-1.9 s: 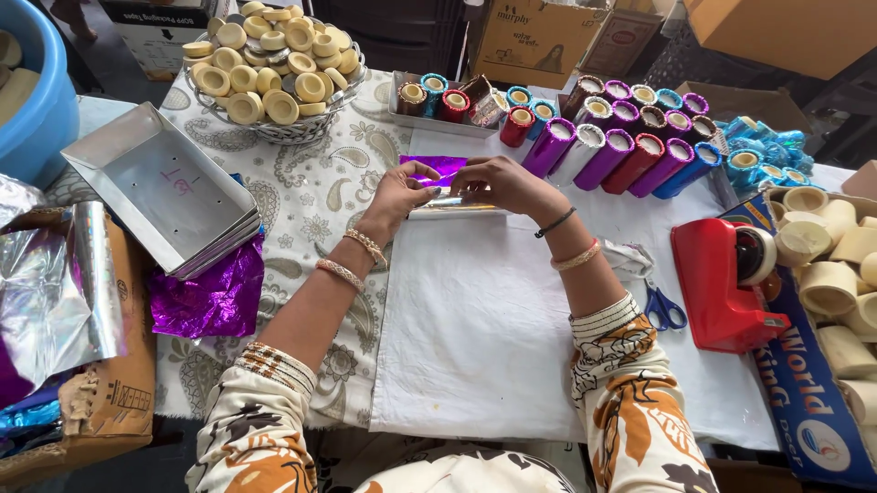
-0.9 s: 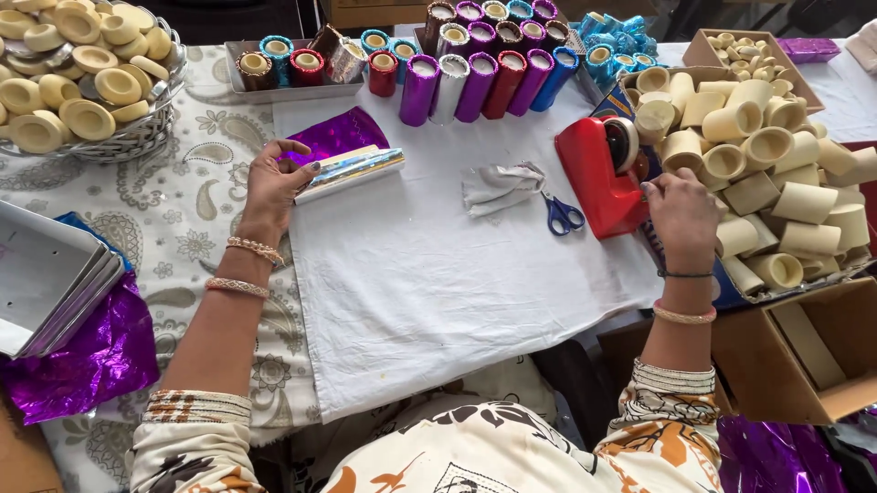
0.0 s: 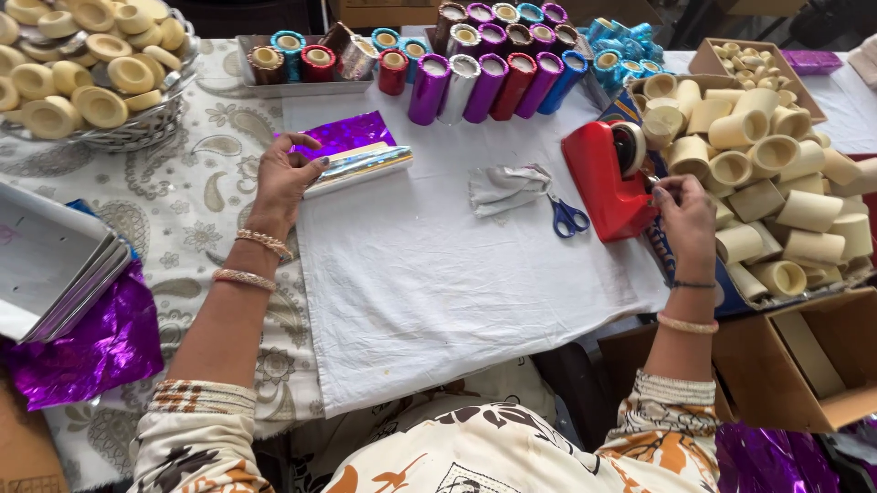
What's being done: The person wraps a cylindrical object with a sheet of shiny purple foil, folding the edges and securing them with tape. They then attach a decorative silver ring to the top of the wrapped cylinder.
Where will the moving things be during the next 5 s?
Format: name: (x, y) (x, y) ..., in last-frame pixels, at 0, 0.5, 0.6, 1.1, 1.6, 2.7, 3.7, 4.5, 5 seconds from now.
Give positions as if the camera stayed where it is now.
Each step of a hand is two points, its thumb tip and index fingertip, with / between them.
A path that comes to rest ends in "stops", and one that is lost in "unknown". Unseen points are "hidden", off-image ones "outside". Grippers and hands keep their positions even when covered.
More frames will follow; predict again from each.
left hand: (331, 161)/(318, 144) (331, 163)/(322, 147) (333, 164)/(324, 148) (338, 165)/(327, 149) (338, 167)/(327, 149) (339, 164)/(324, 147) (339, 170)/(328, 151) (339, 138)/(322, 109) (336, 136)/(330, 127)
right hand: (655, 189)/(657, 187) (657, 204)/(670, 208) (660, 207)/(671, 211) (547, 225)/(546, 211) (377, 170)/(375, 168) (338, 155)/(347, 143) (388, 113)/(386, 114) (395, 168)/(373, 142) (389, 164)/(370, 143)

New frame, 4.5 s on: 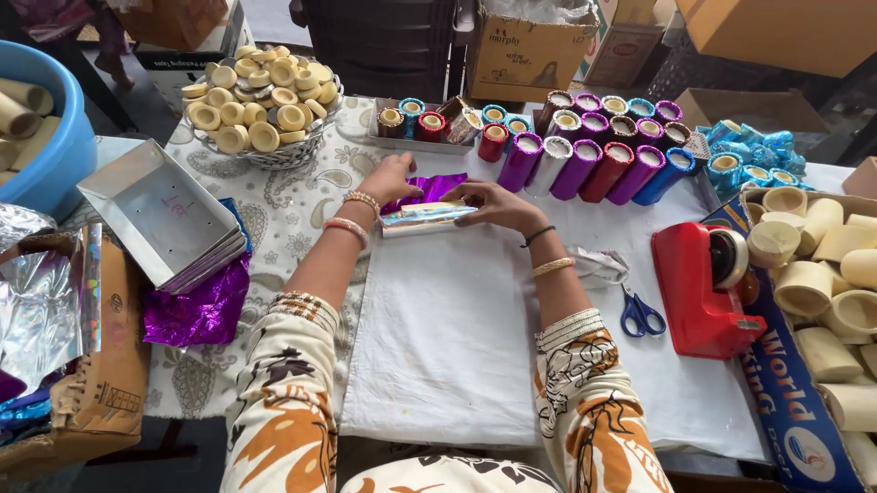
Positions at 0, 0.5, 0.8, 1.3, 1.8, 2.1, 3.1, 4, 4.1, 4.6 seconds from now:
left hand: (419, 192)/(411, 165) (417, 190)/(414, 181) (423, 191)/(422, 183) (424, 202)/(424, 201) (426, 218)/(427, 220) (422, 241)/(422, 240) (426, 214)/(428, 197) (412, 207)/(413, 206) (407, 210)/(412, 206) (397, 225)/(394, 226)
right hand: (456, 227)/(443, 201) (453, 223)/(441, 201) (450, 219)/(451, 202) (452, 230)/(447, 180) (450, 226)/(447, 205) (451, 222)/(454, 202) (446, 205)/(448, 200) (449, 209)/(454, 208) stops

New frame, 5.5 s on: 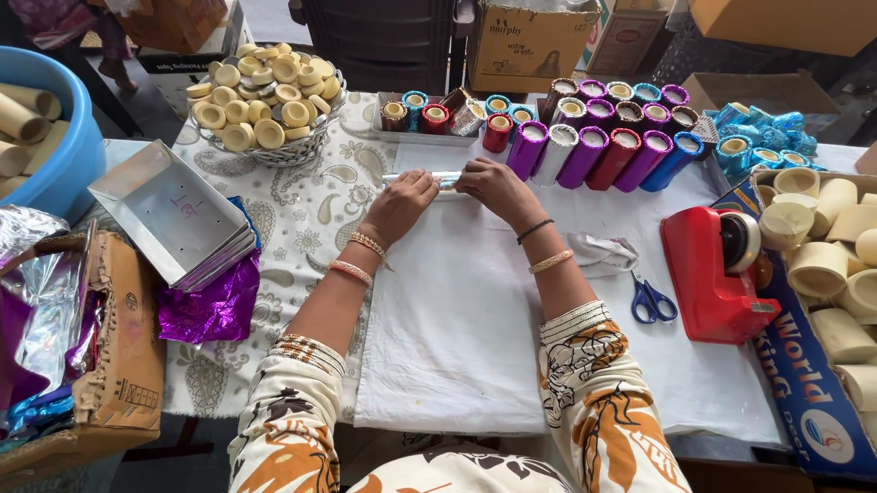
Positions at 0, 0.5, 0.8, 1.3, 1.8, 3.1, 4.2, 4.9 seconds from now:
right hand: (460, 190)/(458, 186) (468, 180)/(477, 175) (473, 170)/(473, 164) (719, 221)/(729, 227) (766, 270)/(775, 276) (675, 309)/(669, 313) (459, 177)/(462, 178) (473, 178)/(478, 173)

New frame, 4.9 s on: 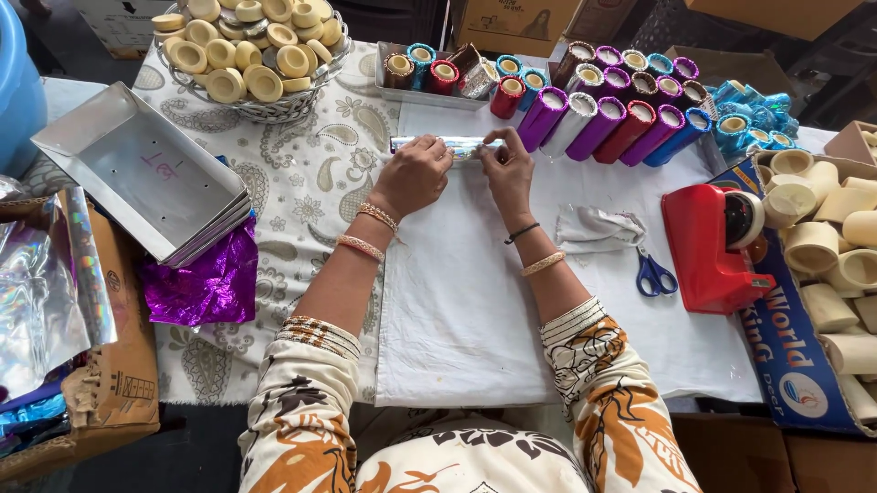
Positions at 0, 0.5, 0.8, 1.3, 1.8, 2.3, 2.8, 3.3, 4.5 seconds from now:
left hand: (442, 170)/(448, 153) (441, 170)/(447, 153) (438, 171)/(446, 150) (437, 171)/(446, 149) (426, 151)/(436, 124) (425, 165)/(426, 152) (430, 176)/(433, 129) (428, 173)/(427, 129) (427, 177)/(424, 126)
right hand: (482, 149)/(487, 144) (482, 151)/(476, 133) (473, 165)/(462, 144) (480, 171)/(464, 158) (471, 162)/(464, 145) (474, 163)/(464, 150) (467, 174)/(483, 118) (476, 161)/(492, 128) (463, 157)/(468, 143)

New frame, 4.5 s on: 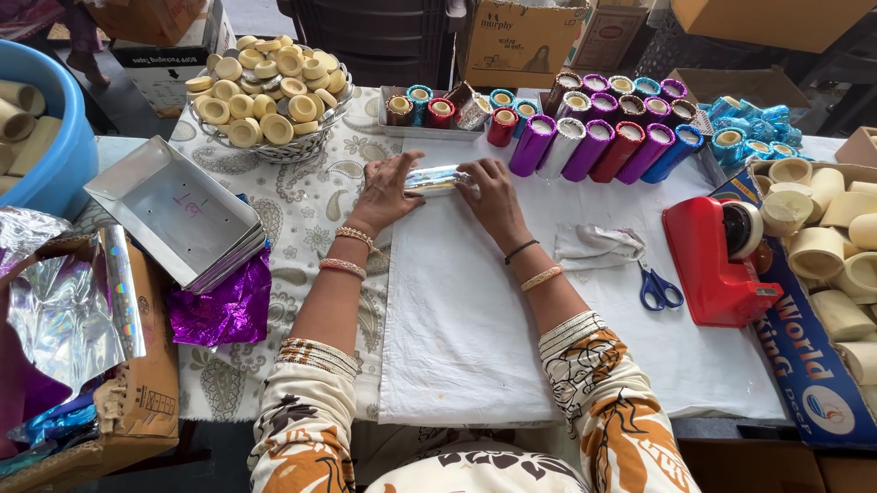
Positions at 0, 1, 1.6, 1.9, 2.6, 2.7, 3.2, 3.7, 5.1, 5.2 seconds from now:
cylinder in silver and purple foil: (433, 181) (443, 176) (453, 177) (451, 177) (451, 176) (449, 176) (451, 178) stops
left hand: (427, 203)/(420, 156) (449, 187)/(427, 114) (454, 187)/(438, 120) (447, 184)/(440, 122) (455, 187)/(438, 118) (459, 184)/(437, 119) (456, 169)/(441, 126) (461, 176)/(448, 168) (452, 169)/(447, 167) (450, 170)/(445, 169)
right hand: (457, 182)/(461, 169) (462, 175)/(457, 188) (473, 168)/(468, 162) (471, 168)/(468, 160) (463, 178)/(469, 149) (462, 179)/(468, 150) (458, 176)/(465, 150) (456, 179)/(458, 155) (460, 184)/(460, 173) (458, 185)/(459, 173)

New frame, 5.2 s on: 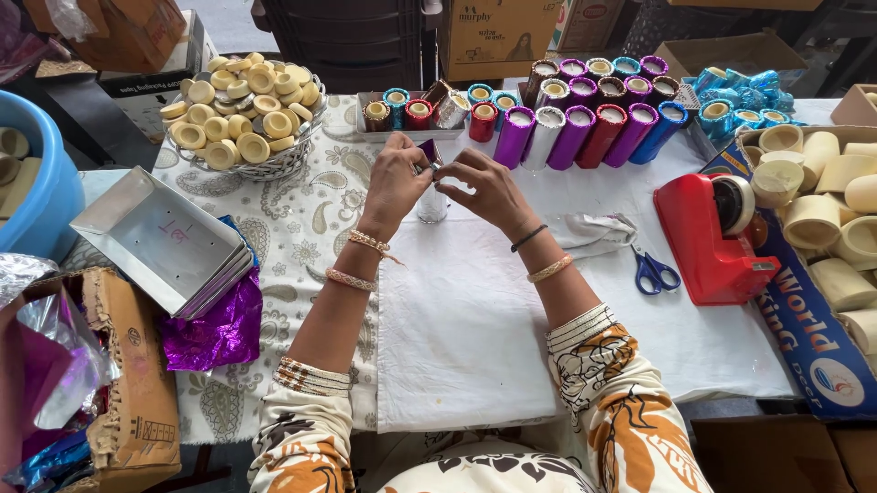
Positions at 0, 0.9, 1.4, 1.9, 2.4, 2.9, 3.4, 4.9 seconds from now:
left hand: (431, 173)/(426, 172) (400, 160)/(404, 158) (419, 187)/(424, 178) (430, 195)/(425, 184) (404, 156)/(404, 156) (419, 164)/(425, 162) (428, 187)/(414, 188) (430, 172)/(432, 158)

